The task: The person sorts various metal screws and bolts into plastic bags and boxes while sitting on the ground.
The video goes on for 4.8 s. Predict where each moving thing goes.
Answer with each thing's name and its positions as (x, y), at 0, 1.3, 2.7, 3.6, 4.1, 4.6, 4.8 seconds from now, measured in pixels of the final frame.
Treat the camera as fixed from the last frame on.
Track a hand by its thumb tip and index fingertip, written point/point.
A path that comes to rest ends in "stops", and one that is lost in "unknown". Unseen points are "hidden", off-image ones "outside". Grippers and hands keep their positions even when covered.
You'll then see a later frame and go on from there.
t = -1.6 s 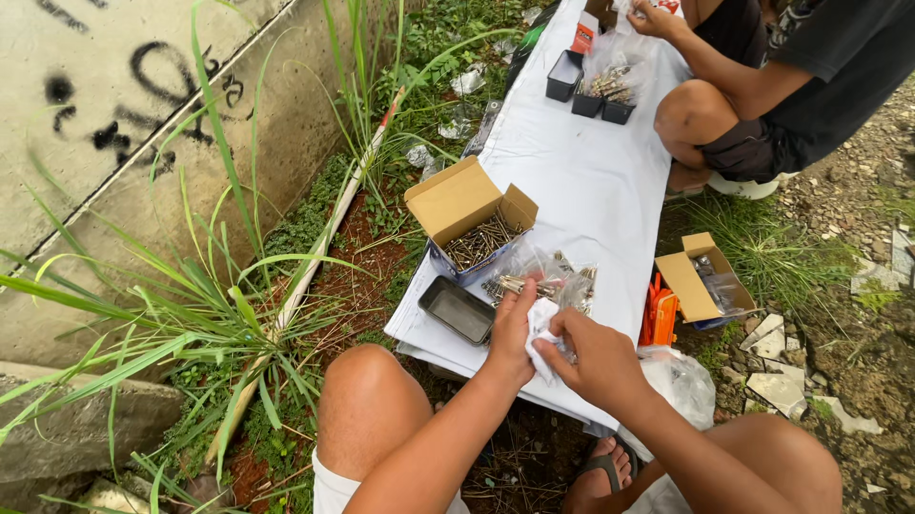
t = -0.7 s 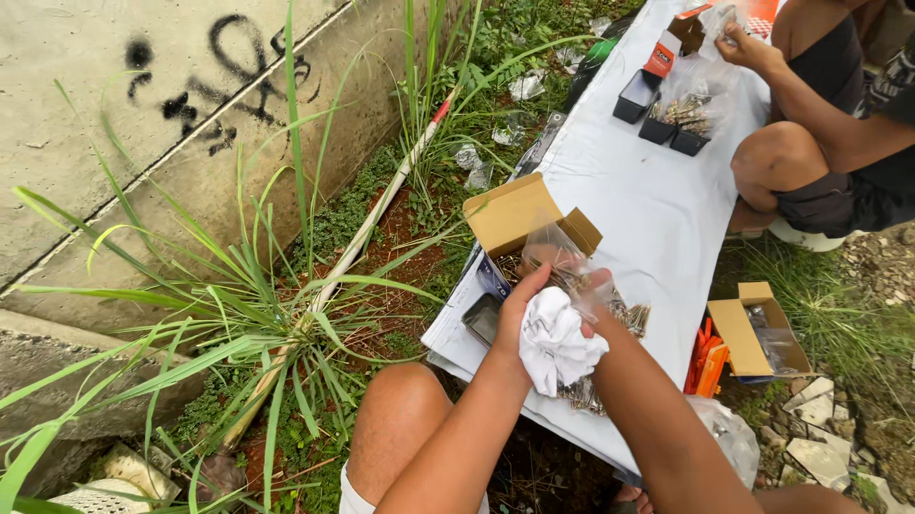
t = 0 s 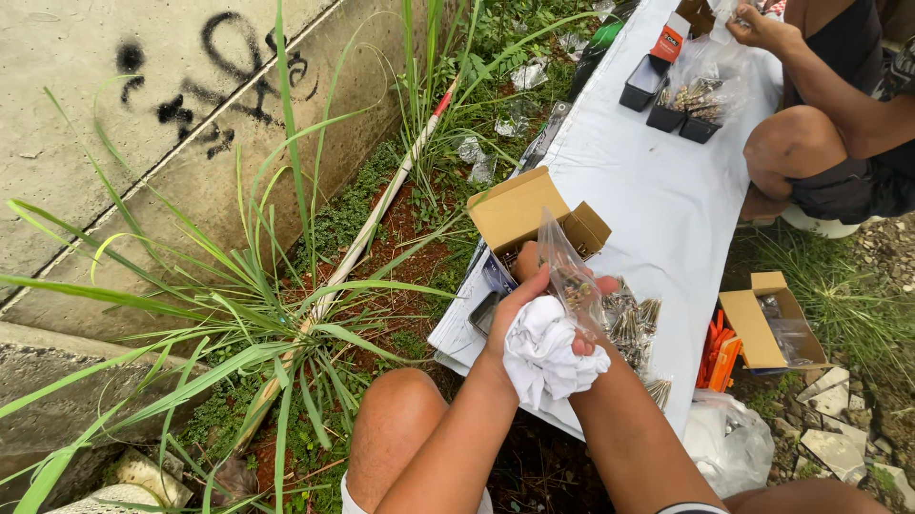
white rag: (548, 353) (603, 378) (623, 360) (616, 362) (632, 381) (671, 427) (681, 434)
clear plastic bag of bolts: (570, 277) (598, 320) (614, 302) (611, 294) (642, 312) (679, 351) (691, 356)
long silver bolt: hidden (631, 363) (652, 368) (670, 406) (710, 373) (704, 373) (713, 375)
left hand: (547, 279)/(591, 278) (593, 326)/(617, 336) (600, 311)/(638, 331) (596, 307)/(640, 315) (630, 316)/(645, 318) (678, 364)/(684, 381) (694, 369)/(711, 380)
right hand: (497, 261)/(509, 257) (637, 390)/(640, 376) (673, 413)/(666, 395) (682, 438)/(681, 419) (741, 407)/(738, 398) (724, 401)/(729, 396) (733, 404)/(736, 400)

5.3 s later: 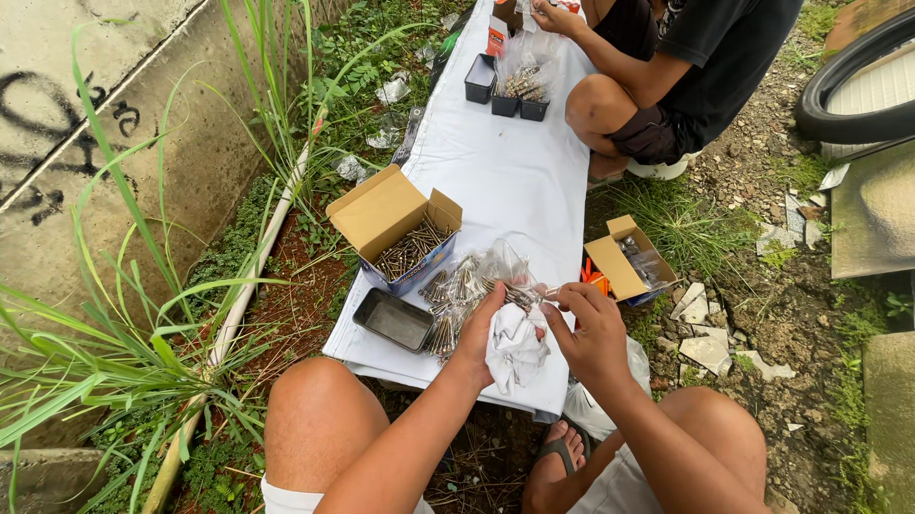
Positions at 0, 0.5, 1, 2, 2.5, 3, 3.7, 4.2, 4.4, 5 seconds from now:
white rag: (515, 347) (516, 350) (506, 344) (506, 350) (503, 346) (514, 344) (374, 298) (347, 287) (354, 283) (371, 291)
clear plastic bag of bolts: (512, 283) (515, 285) (516, 283) (518, 290) (506, 286) (513, 284) (378, 235) (345, 223) (350, 223) (356, 228)
left hand: (512, 289)/(514, 309) (513, 293)/(524, 306) (515, 288)/(513, 310) (514, 291)/(537, 316) (501, 284)/(526, 317) (495, 287)/(519, 280) (350, 232)/(377, 229) (308, 236)/(336, 224) (317, 235)/(341, 226) (336, 241)/(357, 234)
right hand: (549, 312)/(550, 308) (549, 315)/(551, 314) (557, 309)/(551, 306) (551, 316)/(551, 316) (541, 319)/(539, 312) (541, 322)/(530, 317) (513, 282)/(513, 283) (445, 244)/(449, 240) (416, 239)/(420, 239) (429, 232)/(435, 239)

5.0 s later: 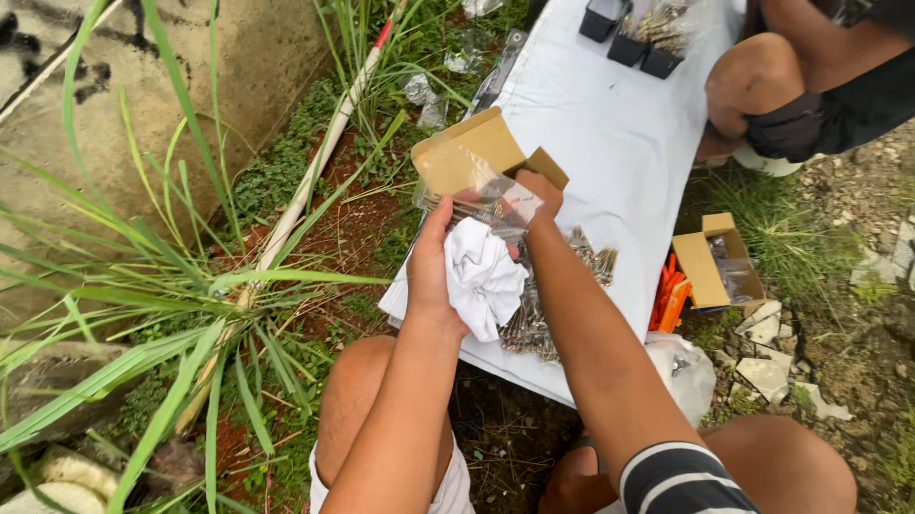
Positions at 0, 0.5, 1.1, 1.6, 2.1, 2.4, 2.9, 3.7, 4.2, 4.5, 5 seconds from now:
white rag: (482, 277) (500, 278) (568, 324) (559, 316) (556, 311) (567, 313) (572, 310) (575, 319) stops
clear plastic bag of bolts: (479, 196) (501, 200) (561, 261) (559, 259) (557, 258) (559, 258) (568, 261) (570, 260) (579, 262) (562, 244) (571, 242)
long silver bolt: hidden hidden hidden (573, 310) (584, 314) (587, 315) (590, 312) (593, 311) (586, 318) (631, 338) (615, 333)
left hand: (454, 208)/(475, 201) (479, 208)/(500, 209) (550, 270)/(563, 283) (535, 282)/(555, 280) (533, 278)/(552, 281) (537, 276)/(557, 279) (547, 277)/(562, 280) (551, 277)/(567, 276) (556, 275)/(573, 273) (542, 258)/(561, 258) (551, 255)/(570, 252)
right hand: (523, 195)/(525, 204) (521, 179)/(526, 183) (604, 343)/(605, 318) (603, 379)/(591, 335) (597, 377)/(591, 338) (594, 372)/(591, 341) (605, 359)/(611, 343) (595, 368)/(596, 344) (607, 369)/(601, 346) (642, 362)/(641, 350) (637, 369)/(641, 364)

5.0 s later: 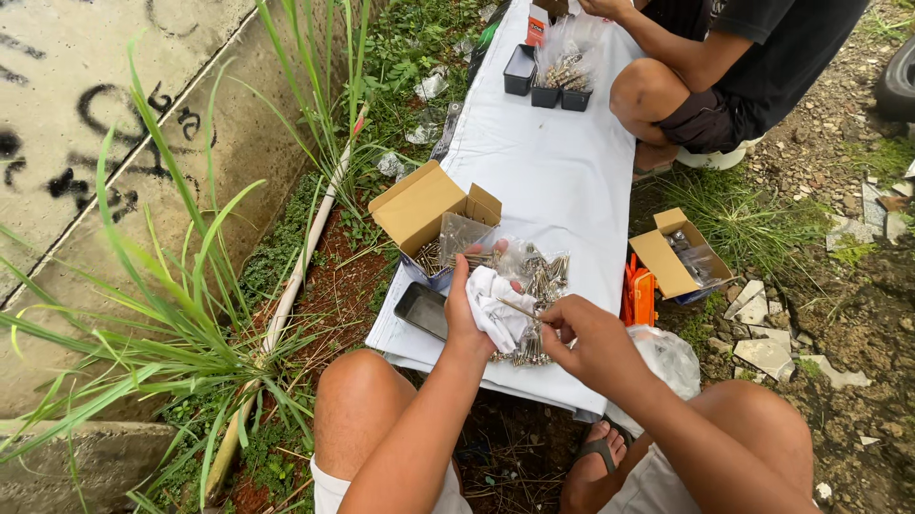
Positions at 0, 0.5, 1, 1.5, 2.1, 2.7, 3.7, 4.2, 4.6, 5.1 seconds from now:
white rag: (497, 307) (517, 325) (542, 342) (540, 342) (533, 345) (532, 350) (528, 346) (533, 344) (501, 313) (515, 312)
clear plastic bag of bolts: (478, 247) (513, 264) (532, 278) (537, 276) (541, 273) (555, 286) (530, 276) (520, 276) (478, 253) (489, 251)
long silver bolt: (519, 308) (560, 284) (554, 283) (554, 276) hidden hidden hidden hidden hidden hidden
left hand: (463, 260)/(481, 256) (507, 277)/(517, 263) (536, 302)/(540, 292) (532, 294)/(539, 291) (535, 284)/(545, 287) (535, 288)/(553, 326) (526, 292)/(538, 278) (520, 289)/(536, 279) (472, 263)/(485, 253) (480, 273)/(500, 255)
right hand: (542, 335)/(545, 330) (579, 299)/(577, 293) (573, 300)/(578, 295) (575, 293)/(575, 291) (584, 300)/(584, 288) (585, 303)/(577, 294) (572, 298)/(570, 294) (557, 311)/(554, 300) (551, 253)/(542, 250) (468, 243)/(467, 232)

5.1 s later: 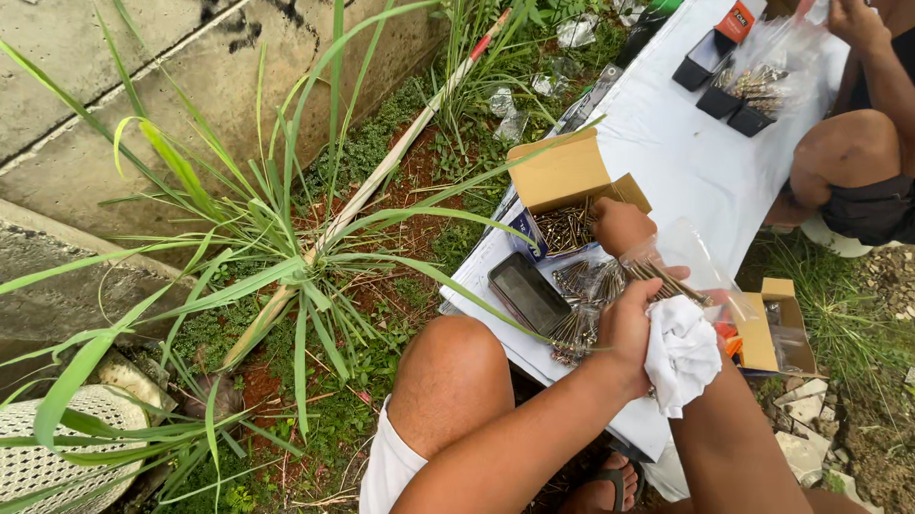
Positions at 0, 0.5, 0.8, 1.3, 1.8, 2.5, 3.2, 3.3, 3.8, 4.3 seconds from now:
white rag: (682, 353) (670, 337) (667, 341) (648, 334) (651, 348) (633, 332) (629, 329) (633, 328) (641, 339) (637, 326)
clear plastic bag of bolts: (678, 273) (659, 263) (658, 267) (652, 269) (653, 292) (645, 275) (631, 270) (636, 267) (648, 278) (639, 270)
long silver bolt: hidden hidden hidden (739, 314) (701, 337) (684, 341) (667, 339) (674, 344) (698, 346) (668, 353)
left hand: (657, 292)/(687, 282) (674, 273)/(696, 269) (651, 273)/(680, 288) (634, 278)/(649, 278) (648, 305)/(672, 318) (627, 292)/(643, 293) (615, 285)/(645, 292) (626, 288)/(645, 292) (634, 295)/(647, 298) (623, 282)/(643, 295)
right hand: (591, 232)/(593, 220) (582, 223)/(582, 222) (588, 207)/(591, 207) (754, 301)/(755, 291) (691, 386)/(695, 353) (691, 388)/(693, 372) (667, 385)/(675, 374) (677, 390)/(682, 378) (722, 390)/(717, 370) (675, 401)/(677, 394)

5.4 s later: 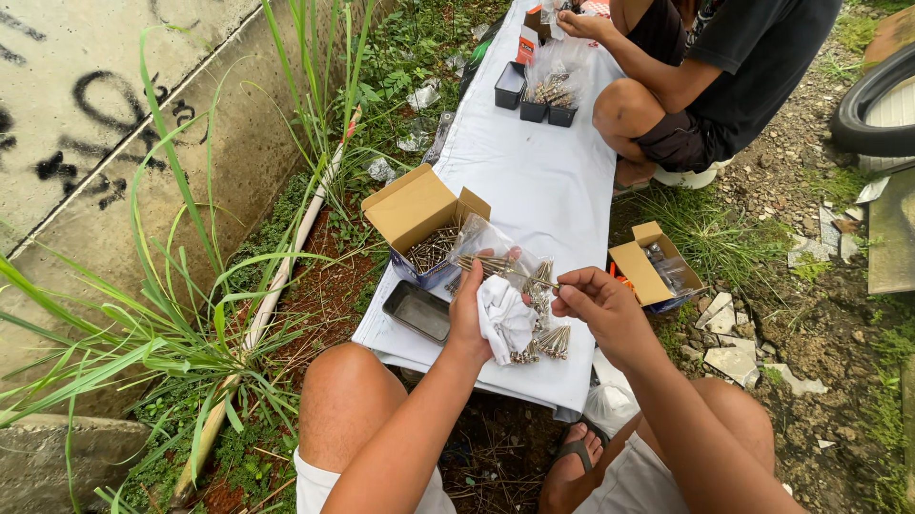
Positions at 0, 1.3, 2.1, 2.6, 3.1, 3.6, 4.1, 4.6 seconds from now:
white rag: (505, 317) (517, 339) (518, 342) (516, 341) (520, 337) (516, 331) (493, 320) (475, 309)
clear plastic bag of bolts: (495, 256) (536, 275) (544, 284) (542, 281) (532, 272) (516, 267) (487, 253) (468, 248)
left hand: (481, 270)/(491, 261) (526, 283)/(544, 318) (528, 282)/(548, 319) (527, 284)/(544, 316) (520, 276)/(546, 310) (513, 277)/(521, 276) (484, 259)/(490, 258) (471, 258)/(475, 258)
right hand: (567, 299)/(563, 290) (576, 293)/(576, 288) (576, 305)/(573, 287) (571, 302)/(568, 291) (562, 301)/(561, 291) (537, 281)/(524, 268) (453, 231)/(455, 233) (458, 239)/(461, 247)

